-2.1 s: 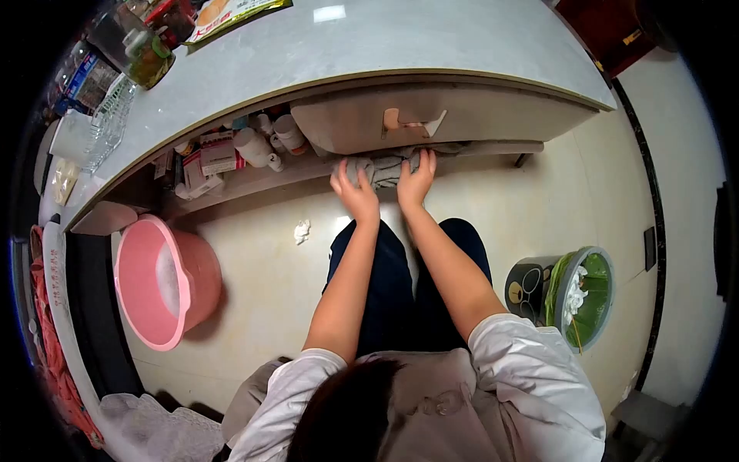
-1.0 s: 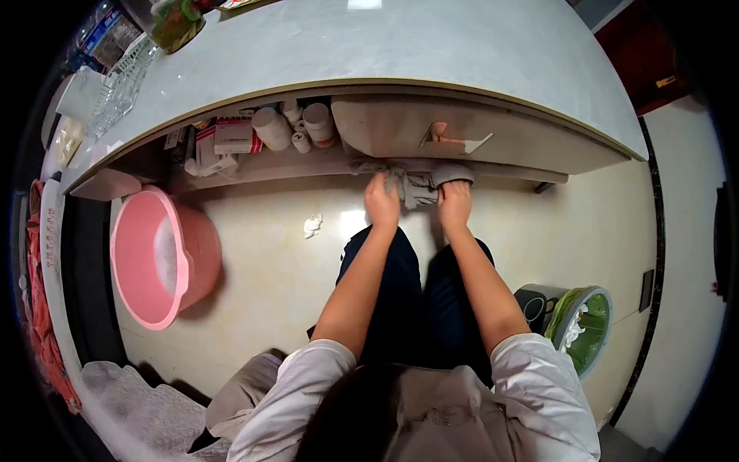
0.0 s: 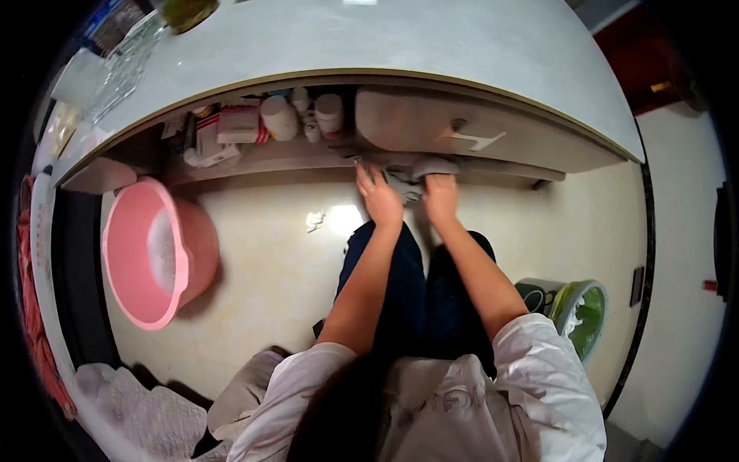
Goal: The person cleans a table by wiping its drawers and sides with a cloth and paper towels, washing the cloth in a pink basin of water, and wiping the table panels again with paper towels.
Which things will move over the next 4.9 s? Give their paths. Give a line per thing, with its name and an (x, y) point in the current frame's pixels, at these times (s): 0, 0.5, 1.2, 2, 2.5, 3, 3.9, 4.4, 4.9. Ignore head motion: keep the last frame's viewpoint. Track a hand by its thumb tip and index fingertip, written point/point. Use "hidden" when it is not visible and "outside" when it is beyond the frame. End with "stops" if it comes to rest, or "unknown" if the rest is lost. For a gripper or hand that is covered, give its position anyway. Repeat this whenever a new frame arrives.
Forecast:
gray cleaning cloth: (409, 176) (443, 182) (498, 177) (514, 179) (539, 179) (506, 178) (547, 180) (527, 175) (537, 158)
left hand: (384, 183)/(371, 165) (430, 190)/(422, 170) (477, 191)/(486, 171) (490, 187)/(495, 176) (515, 186)/(521, 177) (482, 193)/(483, 173) (514, 189)/(518, 178) (490, 183)/(478, 167) (499, 139)/(483, 117)
right hand: (426, 185)/(426, 178) (462, 184)/(458, 174) (503, 187)/(502, 185) (524, 186)/(525, 184) (538, 187)/(538, 184) (513, 184)/(513, 183) (532, 181)/(532, 180) (541, 179)/(549, 172) (550, 156)/(563, 148)

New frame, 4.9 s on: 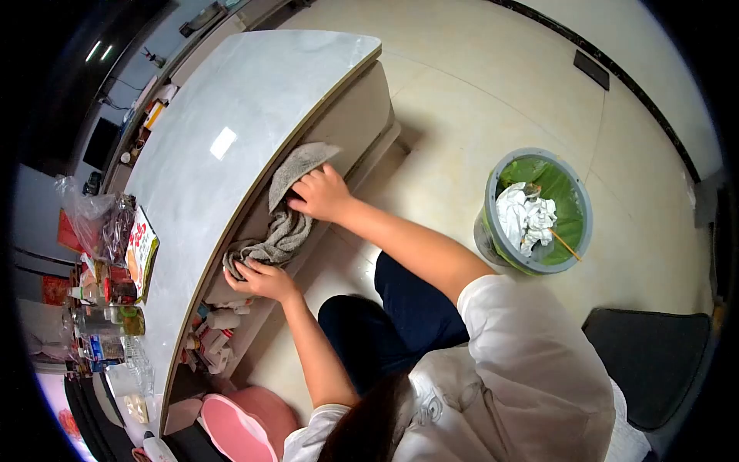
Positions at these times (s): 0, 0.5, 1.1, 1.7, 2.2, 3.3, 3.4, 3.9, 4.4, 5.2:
gray cleaning cloth: (285, 219) (306, 175) (317, 191) (332, 152) (339, 145) (341, 159) (339, 166) (336, 155) (314, 179) (313, 199)
left hand: (249, 257)/(235, 258) (266, 236)/(252, 234) (266, 232)/(255, 228) (286, 198)/(281, 193) (293, 190)/(287, 186) (293, 211)/(289, 207) (292, 211)/(288, 206) (287, 223)/(282, 217) (289, 223)/(285, 218) (284, 242)/(278, 239)
right hand: (291, 204)/(292, 183) (334, 129)/(344, 119) (340, 131)/(342, 135) (353, 82)/(381, 57) (370, 71)/(377, 57) (377, 86)/(400, 75) (384, 103)/(400, 97) (367, 76)/(393, 60) (318, 124)/(354, 106) (315, 133)/(331, 106)

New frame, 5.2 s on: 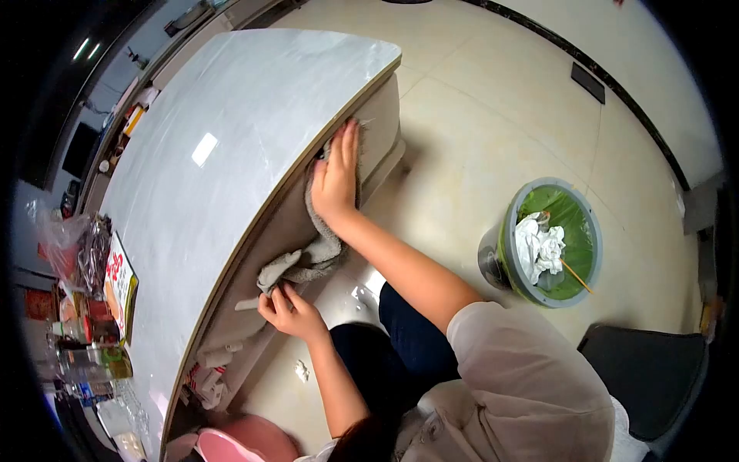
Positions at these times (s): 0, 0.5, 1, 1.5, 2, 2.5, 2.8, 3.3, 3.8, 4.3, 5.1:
gray cleaning cloth: (320, 240) (327, 229) (330, 227) (306, 257) (285, 296) (279, 318) (272, 323) (250, 368) (253, 367) (251, 372) (234, 379)
left hand: (285, 287)/(277, 284) (275, 286)/(264, 282) (273, 287)/(263, 284) (250, 312)/(241, 311) (242, 335)/(233, 333) (234, 353)/(226, 351) (239, 352)/(231, 350) (226, 392)/(218, 391) (242, 377)/(236, 375) (224, 390)/(217, 389) (224, 384)/(217, 383)
right hand: (322, 159)/(343, 126) (378, 113)/(394, 90) (361, 141)/(357, 124) (342, 164)/(330, 153) (296, 216)/(288, 209) (297, 223)/(280, 221) (269, 255)/(259, 253) (242, 302)/(231, 307) (222, 334)/(217, 330) (235, 310)/(227, 310) (212, 354)/(204, 353)

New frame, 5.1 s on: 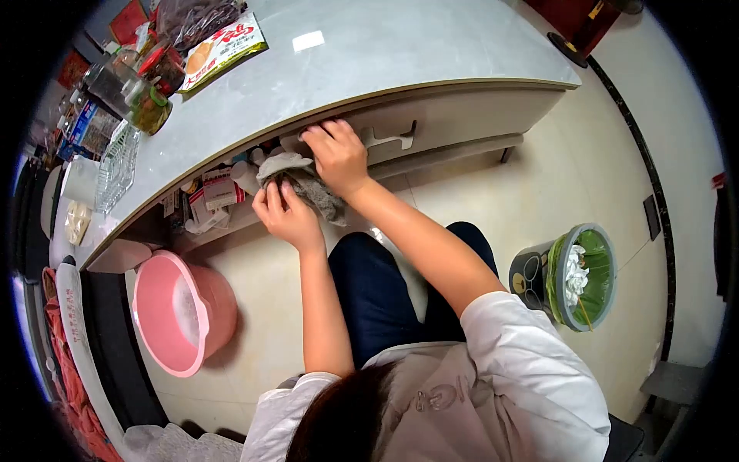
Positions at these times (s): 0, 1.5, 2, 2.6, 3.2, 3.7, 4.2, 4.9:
gray cleaning cloth: (307, 185) (297, 161) (306, 161) (310, 161) (309, 162) (304, 159) (297, 153) (296, 173)
left hand: (285, 185)/(274, 181) (305, 169)/(293, 161) (311, 175)/(304, 166) (317, 180)/(308, 169) (313, 180)/(307, 170) (307, 178)/(305, 169) (304, 171)/(302, 161) (303, 177)/(303, 169)
right hand: (314, 142)/(309, 135) (321, 167)/(309, 161) (327, 178)/(317, 164) (323, 185)/(317, 164) (322, 188)/(315, 166) (318, 183)/(309, 160) (311, 172)/(298, 150) (310, 186)/(293, 174)

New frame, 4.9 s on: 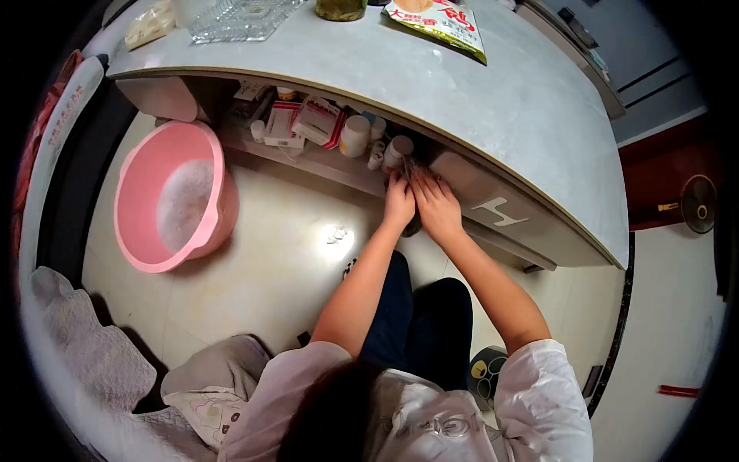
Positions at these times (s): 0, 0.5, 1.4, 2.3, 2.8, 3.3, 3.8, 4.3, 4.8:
gray cleaning cloth: (409, 173) (452, 187) (463, 228) (433, 215) (374, 177) (358, 79) (367, 63) stops
white paper towel roll: (193, 10) (193, 10) (193, 10) (193, 10) (193, 10) (193, 10) (193, 10) outside (157, 82)
left hand: (411, 182)/(413, 174) (471, 210)/(471, 191) (466, 226)/(465, 217) (437, 241)/(442, 226) (358, 210)/(360, 177) (239, 149)/(232, 123) outside/(140, 8) outside (115, 101)/(107, 87)
right hand: (421, 199)/(416, 177) (478, 205)/(481, 188) (499, 243)/(506, 228) (442, 253)/(462, 222) (398, 213)/(404, 167) (348, 6)/outside outside (301, 31)/outside (251, 103)/(290, 11)

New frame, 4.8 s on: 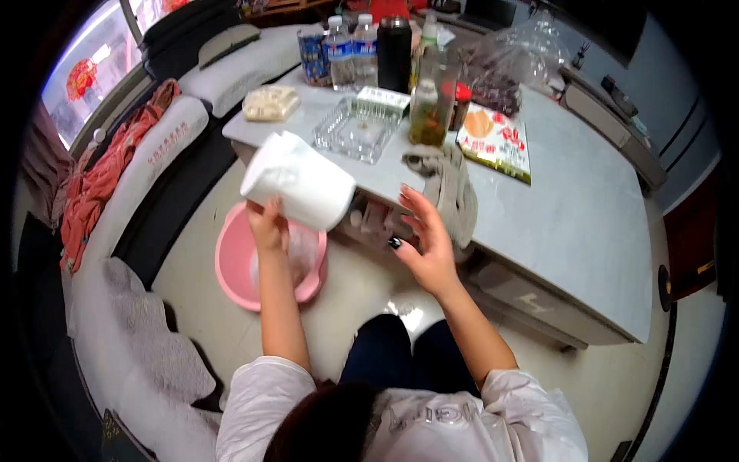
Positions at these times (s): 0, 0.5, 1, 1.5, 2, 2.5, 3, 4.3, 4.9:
white paper towel roll: (299, 181) (368, 321) (375, 331) (386, 332) (421, 343) (450, 325) (306, 91) (334, 86) (334, 86)
white paper towel sheet: hidden hidden (363, 369) (352, 351) (362, 325) (328, 323) (364, 289) (500, 344) (571, 317)
left hand: (280, 197)/(262, 175) (374, 330)/(350, 301) (364, 341)/(356, 309) (362, 338)/(352, 335) (366, 317)/(356, 319) (329, 313)/(329, 318) (348, 288)/(355, 282) (483, 370)/(504, 369) (472, 360)/(484, 337)
right hand: (394, 247)/(411, 191) (393, 327)/(392, 317) (385, 337)/(385, 304) (386, 322)/(398, 300) (437, 336)/(446, 303) (461, 331)/(474, 282) (299, 88)/(333, 36) (522, 362)/(507, 343) (566, 293)/(580, 305)

